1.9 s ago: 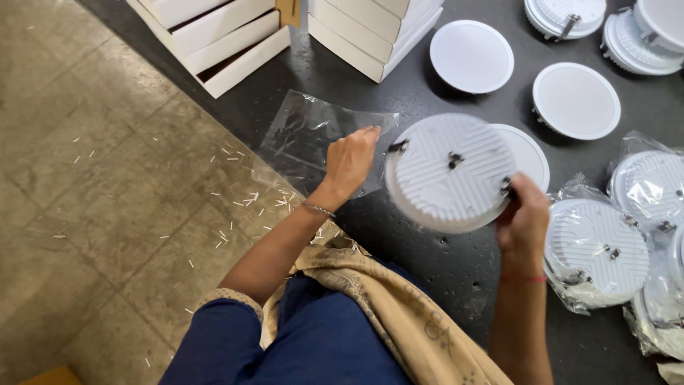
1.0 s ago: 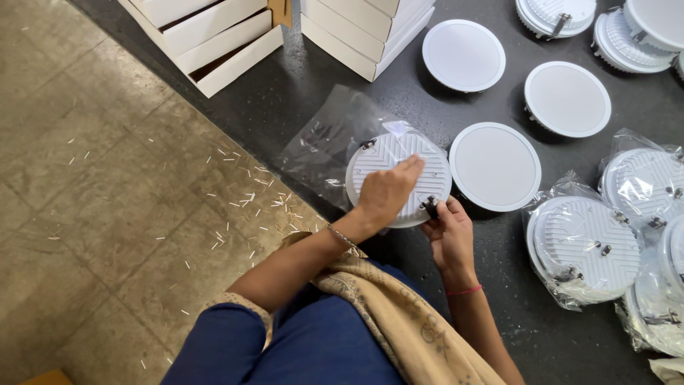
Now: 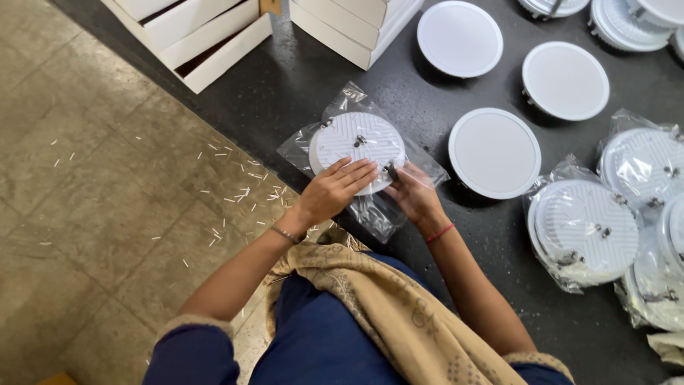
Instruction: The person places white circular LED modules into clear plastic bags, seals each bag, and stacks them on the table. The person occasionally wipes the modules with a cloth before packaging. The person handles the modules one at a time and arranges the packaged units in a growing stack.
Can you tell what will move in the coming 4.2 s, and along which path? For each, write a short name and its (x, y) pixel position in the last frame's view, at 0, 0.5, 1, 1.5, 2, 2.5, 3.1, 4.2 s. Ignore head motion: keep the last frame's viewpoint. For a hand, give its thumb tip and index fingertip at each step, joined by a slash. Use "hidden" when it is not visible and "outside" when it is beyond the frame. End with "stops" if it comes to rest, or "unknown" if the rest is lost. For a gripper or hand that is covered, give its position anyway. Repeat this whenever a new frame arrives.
white round LED module: (357, 152) (392, 202) (389, 226) (405, 238) (408, 239) (401, 236) (423, 240) (622, 228)
clear plastic bag: (361, 160) (394, 183) (399, 218) (410, 229) (414, 232) (406, 232) (425, 236) (617, 225)
left hand: (354, 185)/(378, 168) (377, 175)/(377, 152) (406, 194)/(403, 186) (422, 187)/(414, 174) (429, 206)/(421, 198) (416, 202)/(419, 194) (407, 207)/(424, 200) (439, 203)/(450, 177)
right hand: (398, 165)/(388, 157) (493, 159)/(483, 152) (423, 207)/(412, 186) (421, 207)/(418, 201) (425, 193)/(416, 201) (421, 199)/(411, 205) (429, 208)/(424, 199) (638, 304)/(635, 299)

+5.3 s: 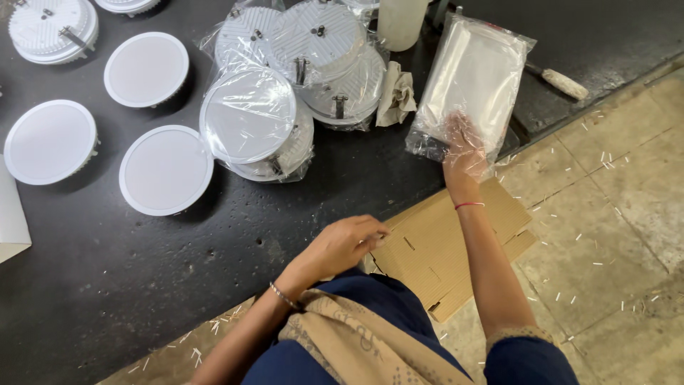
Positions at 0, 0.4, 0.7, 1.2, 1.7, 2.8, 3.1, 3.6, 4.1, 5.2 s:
clear plastic bag: hidden hidden hidden (471, 102) (476, 99) (509, 232) (417, 183) (226, 253) (68, 350) (79, 334)
left hand: (379, 243)/(387, 232) (415, 238)/(422, 230) (416, 232)/(422, 226) (427, 164)/(444, 128) (437, 161)/(453, 132) (447, 193)/(450, 161) (315, 185)/(341, 167) (140, 300)/(149, 273) (36, 324)/(16, 316) outside
right hand: (452, 141)/(451, 120) (453, 120)/(455, 110) (464, 117)/(470, 106) (445, 139)/(449, 126) (464, 125)/(466, 125) (614, 194)/(600, 204) (492, 141)/(486, 150) (271, 174)/(279, 188) (54, 336)/(30, 297) (62, 265)/(75, 268)

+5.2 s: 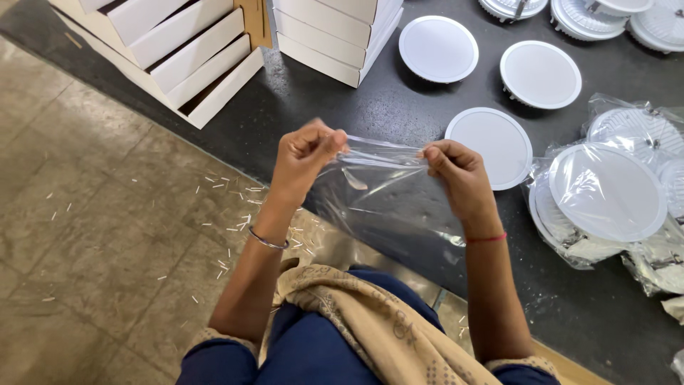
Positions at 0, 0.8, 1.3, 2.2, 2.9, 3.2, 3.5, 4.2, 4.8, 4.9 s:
white round LED module: (489, 148) (489, 148) (489, 148) (489, 148) (510, 134) (428, 185) (410, 191) (397, 194) (395, 174) (385, 171)
clear plastic bag: (390, 198) (404, 196) (406, 147) (334, 153) (326, 150) (330, 147) (336, 154) (358, 161) (396, 169) (389, 167)
left hand: (341, 134)/(339, 151) (343, 125)/(361, 123) (378, 230)/(377, 219) (391, 207)/(375, 156) (361, 166)/(363, 148) (379, 170)/(378, 150) (393, 181)/(390, 160) (415, 192)/(424, 170) (443, 221)/(457, 201) (430, 228)/(446, 203)
right hand: (431, 149)/(422, 155) (502, 160)/(448, 140) (395, 165)/(408, 126) (407, 151)/(392, 144) (538, 132)/(530, 128) (484, 176)/(473, 169) (457, 195)/(448, 186) (443, 208)/(437, 196) (439, 193)/(432, 185) (426, 191)/(423, 178)

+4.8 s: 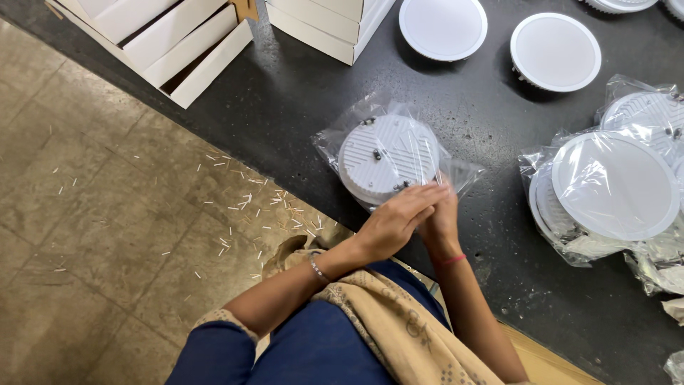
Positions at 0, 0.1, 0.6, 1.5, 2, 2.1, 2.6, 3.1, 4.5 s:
white round LED module: (388, 159) (378, 155) (372, 150) (398, 208) (402, 211) (405, 211) (402, 204) (403, 209) (573, 151)
clear plastic bag: (387, 155) (379, 152) (386, 160) (405, 191) (411, 201) (416, 201) (410, 197) (409, 204) (569, 144)
left hand: (430, 212)/(446, 191) (416, 220)/(434, 194) (364, 180)/(391, 163) (404, 167)/(398, 164) (416, 157)/(412, 147) (416, 164)/(414, 155) (456, 193)/(435, 171) (425, 174)/(458, 164) (418, 160)/(424, 129)
right hand: (433, 181)/(426, 171) (420, 177)/(417, 164) (415, 162)/(407, 152) (426, 185)/(412, 171) (417, 182)/(411, 171) (418, 176)/(413, 170) (421, 180)/(413, 162) (431, 163)/(413, 154) (563, 212)/(600, 214)

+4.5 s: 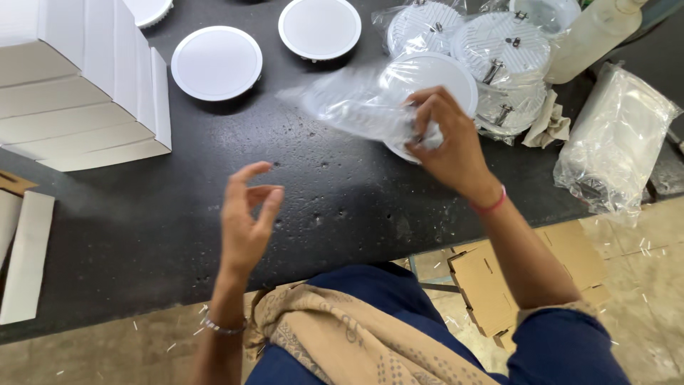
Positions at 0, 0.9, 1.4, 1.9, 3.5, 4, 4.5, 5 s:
white round LED module: (363, 107) (434, 92) (458, 92) stops
clear plastic bag: (355, 105) (433, 92) (457, 92) stops
clear plastic bag: hidden hidden hidden hidden hidden hidden (623, 157) (514, 249)
left hand: (278, 191)/(263, 163) (405, 98)/(372, 89) (438, 109)/(388, 99) (386, 117)/(341, 102) (169, 168)/(115, 160) (303, 162)/(272, 133) (431, 184)/(415, 148) (506, 257)/(509, 196)
right hand: (408, 144)/(426, 130) (483, 97)/(494, 54) (506, 91)/(515, 56) (547, 105)/(561, 84) (406, 230)/(401, 222) (589, 188)/(613, 178) (596, 180)/(615, 171) (500, 237)/(492, 235)

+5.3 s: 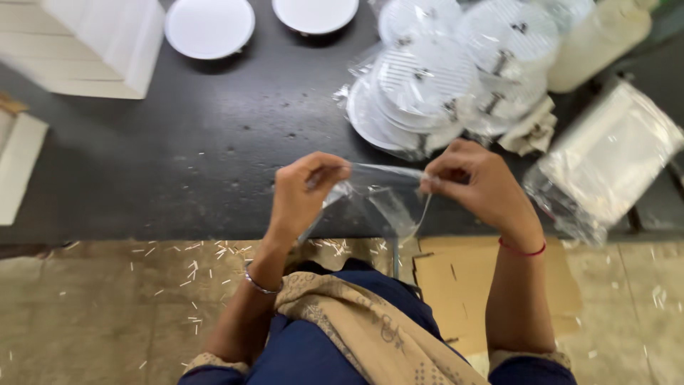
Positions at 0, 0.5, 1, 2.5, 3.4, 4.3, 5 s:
white round LED module: (210, 26) (210, 26) (210, 26) (210, 26) (210, 26) (212, 14) (271, 149)
clear plastic bag: (376, 203) (247, 177) (174, 180) (226, 110) (153, 169) (131, 165) (140, 162)
left hand: (345, 175)/(347, 167) (228, 152)/(214, 127) (111, 120)/(107, 114) (230, 148)/(242, 149) (165, 161)/(84, 151) (198, 168)/(193, 136) (205, 159)/(200, 129)
right hand: (423, 185)/(424, 173) (279, 116)/(280, 109) (216, 111)/(221, 106) (228, 70)/(197, 44) (218, 131)/(222, 107) (227, 31)/(216, 19) (298, 118)/(290, 122)

